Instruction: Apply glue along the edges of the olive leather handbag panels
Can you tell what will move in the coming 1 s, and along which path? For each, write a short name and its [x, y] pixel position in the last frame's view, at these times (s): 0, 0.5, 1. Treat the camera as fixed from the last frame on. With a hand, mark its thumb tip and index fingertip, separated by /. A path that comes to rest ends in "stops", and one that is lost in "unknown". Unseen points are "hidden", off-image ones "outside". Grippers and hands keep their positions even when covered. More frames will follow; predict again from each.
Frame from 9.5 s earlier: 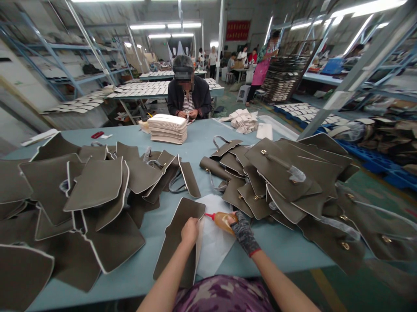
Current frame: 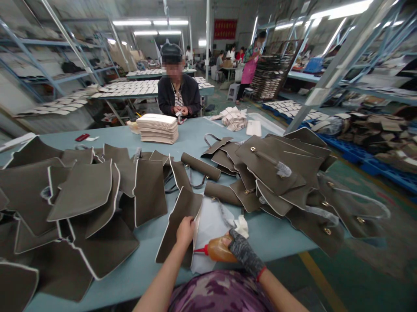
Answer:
glue bottle with red nozzle: [220, 250] [250, 238] [246, 239]
left hand: [192, 223]/[194, 220] [191, 229]/[196, 221] [193, 218]/[196, 209]
right hand: [224, 238]/[227, 240] [255, 236]/[245, 233] [253, 237]/[244, 236]

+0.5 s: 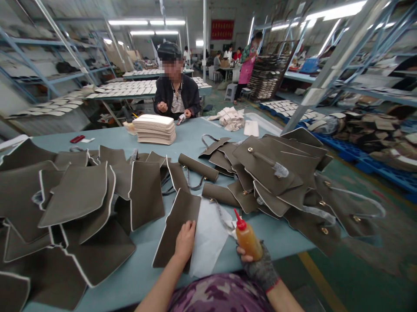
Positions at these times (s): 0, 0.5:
left hand: [189, 232]/[194, 223] [190, 221]/[193, 212]

